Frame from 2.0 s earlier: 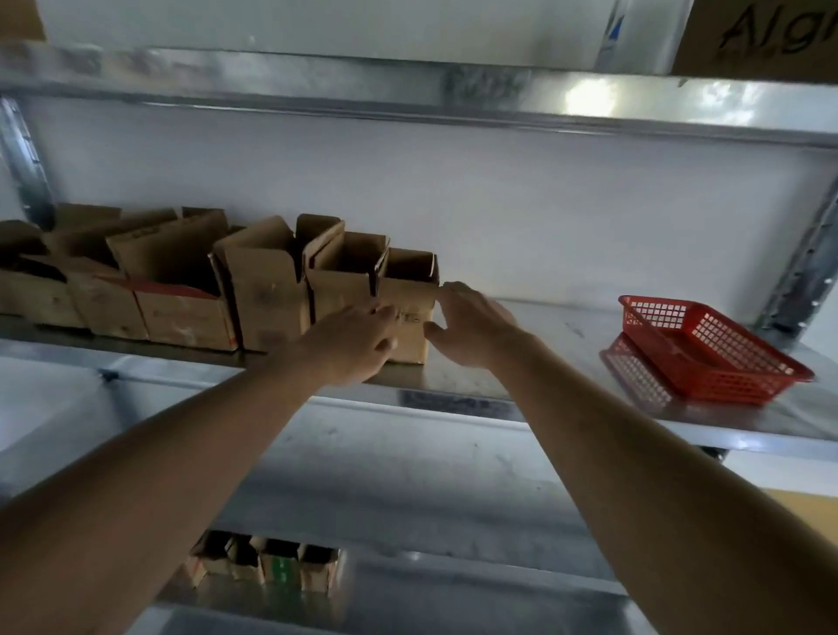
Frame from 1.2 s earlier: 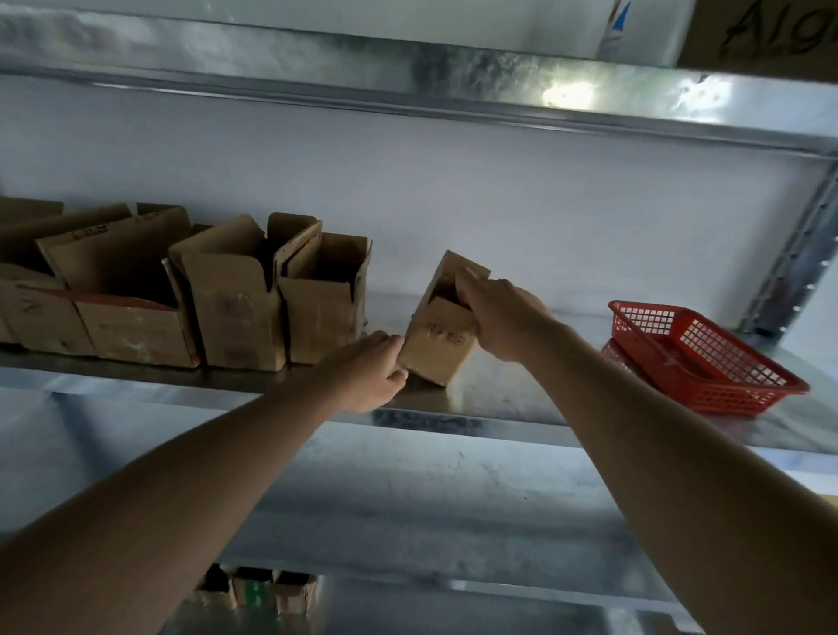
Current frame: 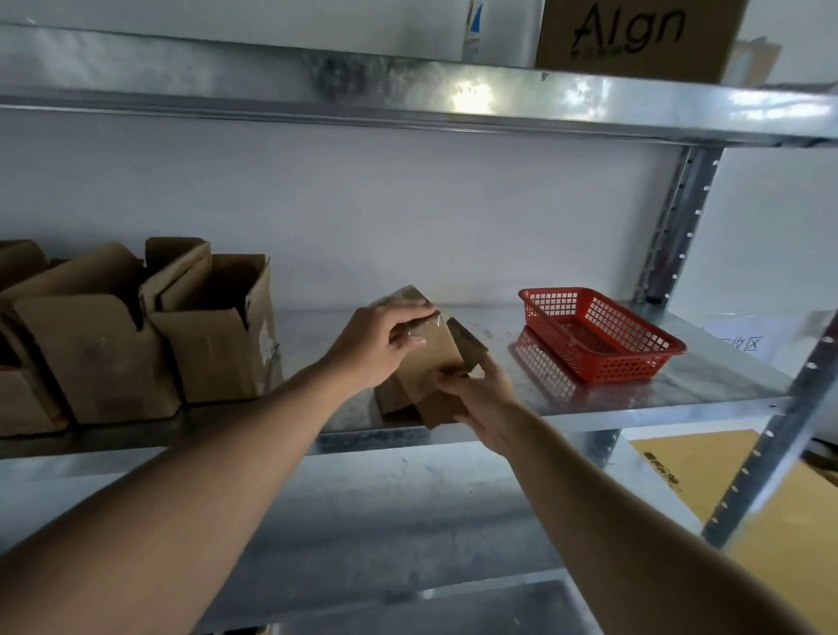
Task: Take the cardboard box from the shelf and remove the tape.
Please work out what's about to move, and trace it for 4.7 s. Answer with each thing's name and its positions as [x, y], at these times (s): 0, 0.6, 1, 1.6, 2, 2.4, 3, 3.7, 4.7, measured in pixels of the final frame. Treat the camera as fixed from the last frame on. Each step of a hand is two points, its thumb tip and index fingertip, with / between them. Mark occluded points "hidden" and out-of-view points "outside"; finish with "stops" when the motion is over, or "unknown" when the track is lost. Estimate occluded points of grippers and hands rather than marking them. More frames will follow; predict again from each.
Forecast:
small cardboard box: [422, 360] [442, 367] [452, 358] [461, 356] [467, 356] [465, 356] [466, 355] [477, 354] [468, 357]
left hand: [420, 342]/[431, 305] [448, 353]/[466, 326] [458, 350]/[471, 322] [471, 355]/[481, 318] [495, 352]/[486, 326] [474, 341]/[480, 320] [471, 345]/[490, 316] [471, 324]/[490, 308] [458, 326]/[473, 314]
right hand: [427, 378]/[444, 354] [487, 352]/[474, 348] [488, 343]/[486, 328] [499, 340]/[483, 320] [498, 332]/[488, 323] [491, 341]/[484, 325] [493, 315]/[480, 324] [499, 316]/[497, 311] [491, 327]/[482, 324]

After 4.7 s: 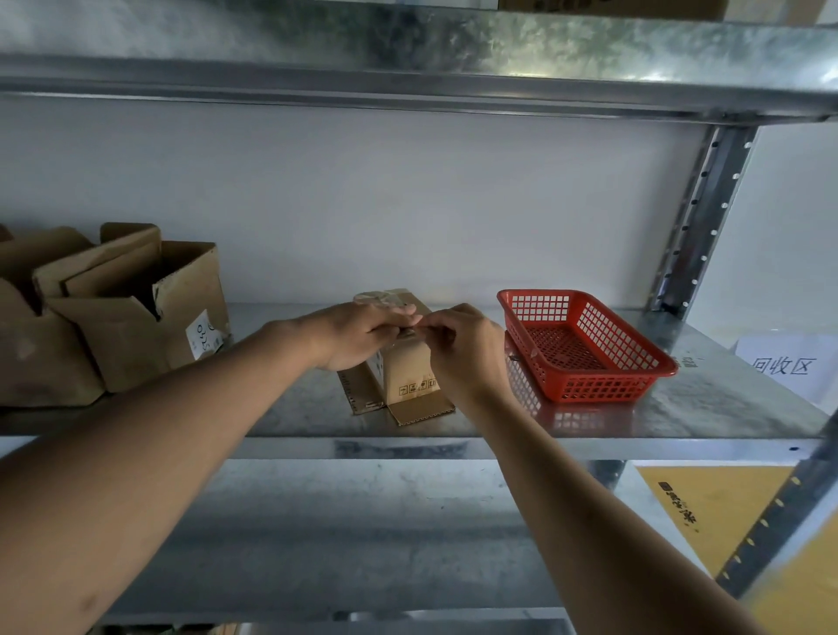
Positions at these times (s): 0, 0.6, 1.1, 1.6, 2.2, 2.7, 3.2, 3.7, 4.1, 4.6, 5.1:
small cardboard box: [401, 363] [401, 364] [390, 366] [391, 365] [390, 363] [379, 358] [385, 353] [395, 347] [402, 342] stops
left hand: [395, 326]/[419, 314] [397, 328]/[417, 320] [386, 330]/[409, 325] [387, 329]/[411, 322] [389, 324]/[401, 324] [412, 324]/[416, 307] [409, 328]/[420, 303] [423, 327]/[429, 301] [428, 335]/[434, 296] stops
right hand: [428, 330]/[416, 325] [413, 336]/[415, 312] [417, 326]/[414, 322] [421, 338]/[415, 330] [414, 323]/[418, 327] [439, 320]/[433, 317] [425, 332]/[438, 327] [437, 310]/[439, 308] [447, 310]/[440, 305] stops

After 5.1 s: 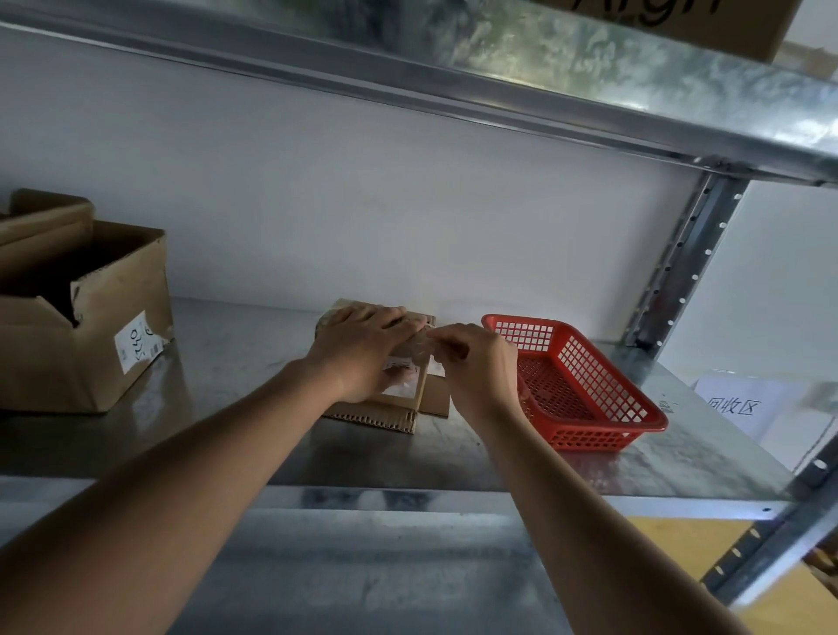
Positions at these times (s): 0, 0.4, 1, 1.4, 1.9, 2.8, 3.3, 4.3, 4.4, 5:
small cardboard box: [380, 367] [379, 365] [380, 364] [380, 363] [412, 358] [430, 362] [413, 376] [376, 381] stops
scrap of clear tape: hidden hidden [429, 343] [434, 330] [498, 330] [527, 351] [527, 363] [528, 386] stops
left hand: [414, 365]/[423, 314] [418, 363]/[423, 309] [417, 363]/[425, 310] [418, 361]/[425, 306] [458, 356]/[449, 307] [475, 360]/[462, 316] [414, 323]/[421, 329] [387, 321]/[387, 314] stops
right hand: [437, 341]/[427, 331] [442, 350]/[427, 341] [426, 351]/[425, 341] [451, 333]/[436, 339] [508, 332]/[493, 326] [528, 348]/[523, 351] [463, 335]/[454, 327] [415, 377]/[408, 345] [413, 375]/[408, 345] [433, 371]/[422, 352]

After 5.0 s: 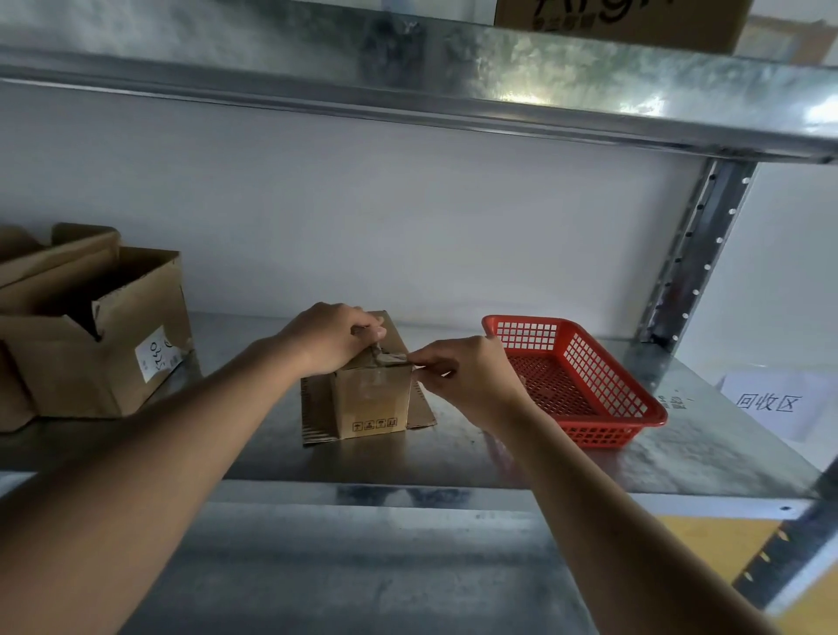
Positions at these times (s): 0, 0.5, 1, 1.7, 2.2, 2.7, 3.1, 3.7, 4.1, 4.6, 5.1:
left hand: [382, 328]/[382, 324] [402, 336]/[384, 319] [417, 331]/[372, 343] [406, 327]/[380, 329] [392, 346]/[415, 340] [390, 348]/[415, 337] [394, 353]/[414, 328] [383, 348]/[402, 339] [386, 346]/[408, 335] [390, 347]/[407, 328] [396, 346]/[410, 333]
right hand: [422, 371]/[411, 354] [438, 361]/[420, 351] [434, 353]/[425, 346] [429, 353]/[421, 348] [416, 346]/[413, 347] [428, 347]/[420, 355] [426, 343]/[422, 317] [416, 345]/[410, 342] [415, 329]/[420, 322] [400, 348]/[399, 346] [407, 344]/[414, 345]

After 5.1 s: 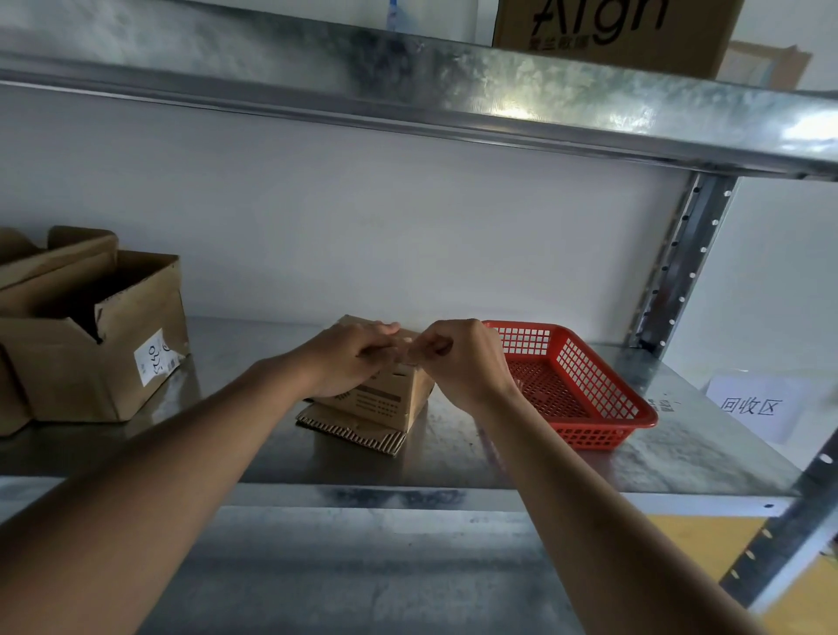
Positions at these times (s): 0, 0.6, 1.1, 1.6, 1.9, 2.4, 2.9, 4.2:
small cardboard box: [377, 386] [376, 386] [376, 383] [382, 383] [396, 383] [425, 386] [437, 391] [431, 402]
left hand: [396, 350]/[410, 337] [399, 348]/[414, 339] [404, 347]/[415, 338] [405, 340]/[418, 334] [422, 341]/[429, 333] [453, 345]/[452, 334] [464, 348]/[466, 341] [441, 356]/[466, 352]
right hand: [408, 347]/[415, 349] [421, 350]/[411, 353] [416, 352]/[408, 357] [440, 342]/[437, 339] [461, 347]/[464, 345] [532, 362]/[522, 358] [535, 363]/[517, 359] [476, 363]/[477, 358]

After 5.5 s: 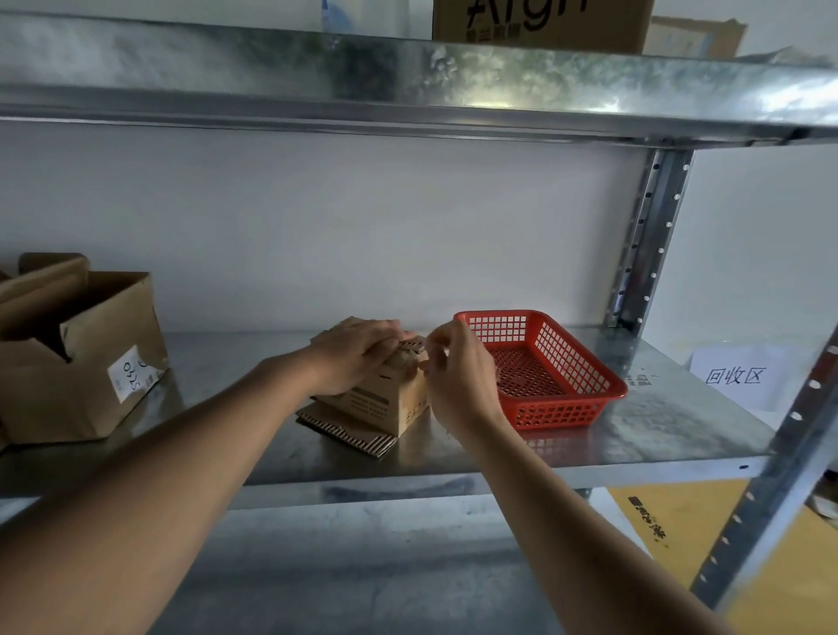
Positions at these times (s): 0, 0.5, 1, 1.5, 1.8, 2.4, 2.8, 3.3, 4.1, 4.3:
small cardboard box: [376, 389] [375, 386] [375, 388] [375, 385] [376, 386] [379, 389] [379, 384] [358, 375] [371, 383] [372, 383]
left hand: [399, 337]/[417, 334] [394, 337]/[415, 331] [395, 339]/[415, 332] [393, 338]/[412, 332] [397, 342]/[414, 332] [405, 352]/[414, 336] [399, 354]/[402, 317] [376, 335]/[358, 333] [359, 360]/[358, 332] [364, 362]/[362, 330]
right hand: [437, 349]/[430, 345] [432, 372]/[420, 362] [429, 369]/[423, 362] [425, 355]/[426, 362] [419, 363]/[426, 359] [425, 351]/[415, 349] [408, 338]/[408, 334] [377, 320]/[386, 327] [414, 303]/[403, 307] [414, 303]/[399, 303]

